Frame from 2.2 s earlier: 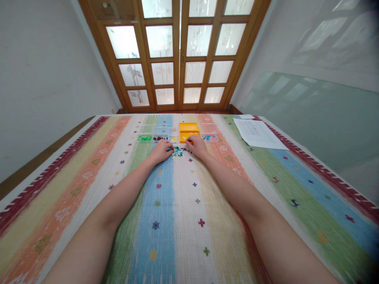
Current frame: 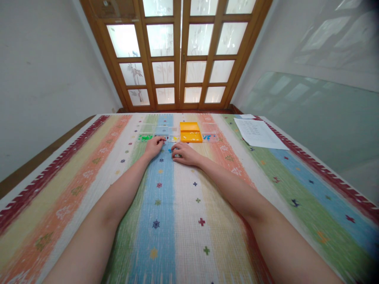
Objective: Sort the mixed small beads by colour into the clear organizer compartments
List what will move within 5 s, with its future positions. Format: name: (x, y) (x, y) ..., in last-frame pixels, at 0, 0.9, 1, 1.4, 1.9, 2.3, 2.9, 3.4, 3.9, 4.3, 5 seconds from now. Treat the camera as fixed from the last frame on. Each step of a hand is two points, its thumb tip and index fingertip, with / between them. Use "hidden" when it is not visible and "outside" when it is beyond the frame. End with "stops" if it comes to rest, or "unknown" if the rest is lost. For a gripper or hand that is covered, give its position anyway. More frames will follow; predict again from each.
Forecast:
white bead: (172, 150) (196, 131) hidden hidden hidden hidden hidden hidden hidden hidden hidden
blue bead: hidden hidden hidden hidden hidden hidden hidden hidden (170, 152) (184, 142) (206, 133)
left hand: (163, 142)/(166, 141) (165, 144)/(169, 144) (165, 144)/(168, 143) (164, 143)/(167, 143) (166, 145)/(169, 145) (167, 149)/(171, 149) (169, 150)/(171, 150) (167, 147)/(170, 148) stops
right hand: (174, 160)/(173, 160) (197, 133)/(195, 132) (195, 135)/(192, 134) (177, 155)/(175, 155) (177, 154)/(175, 154) (185, 143)/(183, 143) (186, 142)/(183, 140) (174, 156)/(172, 154) (172, 159)/(171, 158) (185, 142)/(184, 143) (208, 133)/(205, 133)

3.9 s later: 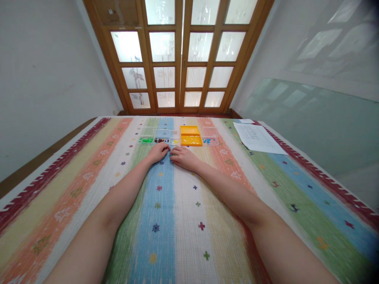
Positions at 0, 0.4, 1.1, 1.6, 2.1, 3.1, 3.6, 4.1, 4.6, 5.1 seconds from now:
blue bead: (171, 155) (185, 145) (206, 137) hidden hidden hidden hidden hidden hidden hidden
white bead: hidden hidden hidden hidden hidden (174, 155) (197, 138) hidden hidden hidden
right hand: (172, 162)/(171, 161) (185, 145)/(184, 146) (208, 137)/(205, 136) (199, 139)/(195, 139) (185, 147)/(183, 148) (175, 157)/(174, 158) (198, 138)/(196, 139) (195, 140)/(194, 138) (194, 142)/(192, 141) (193, 142)/(191, 141)

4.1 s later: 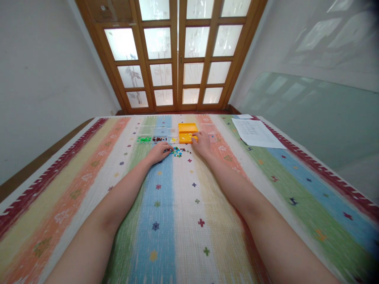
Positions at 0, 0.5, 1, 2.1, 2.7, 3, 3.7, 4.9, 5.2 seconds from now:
green bead: hidden (172, 150) hidden (142, 134) hidden hidden hidden hidden hidden
blue bead: hidden hidden hidden hidden hidden hidden (174, 151) (205, 133) hidden
right hand: (194, 138)/(192, 136) (192, 139)/(190, 138) (191, 139)/(190, 139) (191, 140)/(189, 140) (185, 143)/(183, 145) (174, 155)/(170, 153) (176, 154)/(174, 154) (207, 133)/(206, 133) (203, 135)/(200, 134)

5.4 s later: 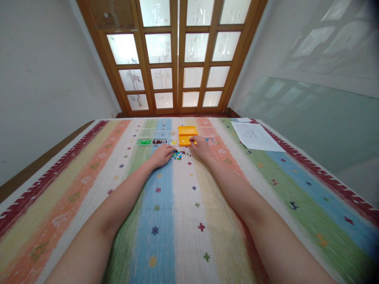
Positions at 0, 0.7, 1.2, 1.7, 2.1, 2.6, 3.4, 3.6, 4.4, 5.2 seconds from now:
dark brown bead: hidden (178, 151) (175, 147) (161, 140) (159, 140) hidden hidden hidden hidden hidden
green bead: hidden hidden hidden hidden hidden hidden hidden (173, 153) (153, 140) (144, 139)
left hand: (172, 153)/(178, 151) (172, 156)/(181, 153) (169, 151)/(177, 148) (157, 145)/(163, 141) (156, 145)/(161, 140) (173, 154)/(176, 154) (173, 155)/(175, 156) (172, 155)/(174, 155) (153, 142)/(154, 141) (143, 141)/(145, 139)
right hand: (193, 143)/(189, 142) (184, 148)/(182, 149) stops

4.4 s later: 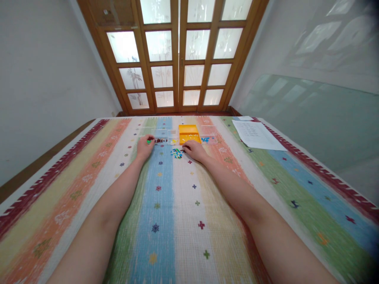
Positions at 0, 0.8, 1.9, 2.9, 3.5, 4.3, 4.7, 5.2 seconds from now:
green bead: (154, 139) (144, 138) hidden hidden hidden hidden hidden hidden
white bead: hidden hidden (182, 151) (197, 136) hidden hidden hidden hidden
white bead: hidden hidden hidden hidden hidden (179, 156) (183, 148) (196, 137)
left hand: (154, 141)/(155, 139) (144, 140)/(145, 138) (167, 149)/(170, 149) stops
right hand: (184, 148)/(183, 149) (185, 149)/(182, 150) (185, 153)/(181, 152) (198, 138)/(196, 138) (189, 144)/(188, 146) (181, 157)/(181, 157) (184, 149)/(184, 150) (197, 138)/(197, 139)

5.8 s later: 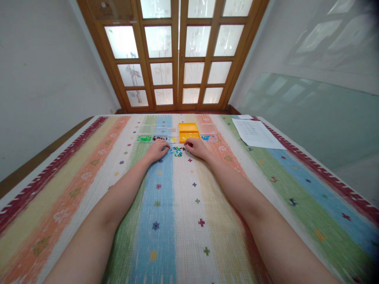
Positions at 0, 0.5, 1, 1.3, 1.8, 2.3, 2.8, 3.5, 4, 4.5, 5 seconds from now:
pink bead: hidden (181, 152) (190, 138) (208, 132) (213, 131) hidden hidden hidden hidden hidden hidden
dark brown bead: hidden hidden hidden hidden hidden hidden hidden (169, 147) (166, 143) (157, 138) (158, 137)
left hand: (168, 149)/(170, 150) (168, 149)/(170, 149) (168, 149)/(170, 150) (168, 149)/(171, 150) (168, 149)/(170, 150) (170, 150)/(173, 149) (170, 149)/(174, 149) (168, 149)/(169, 149) (164, 146)/(165, 145) (156, 139)/(158, 138) (156, 140)/(158, 135)
right hand: (187, 146)/(185, 147) (183, 154)/(180, 154) (192, 139)/(191, 139) (210, 133)/(210, 133) (215, 132)/(213, 131) (188, 143)/(186, 144) (187, 143)/(185, 144) (188, 144)/(186, 145) (187, 144)/(185, 145) (187, 144)/(185, 145) (183, 146)/(181, 146)

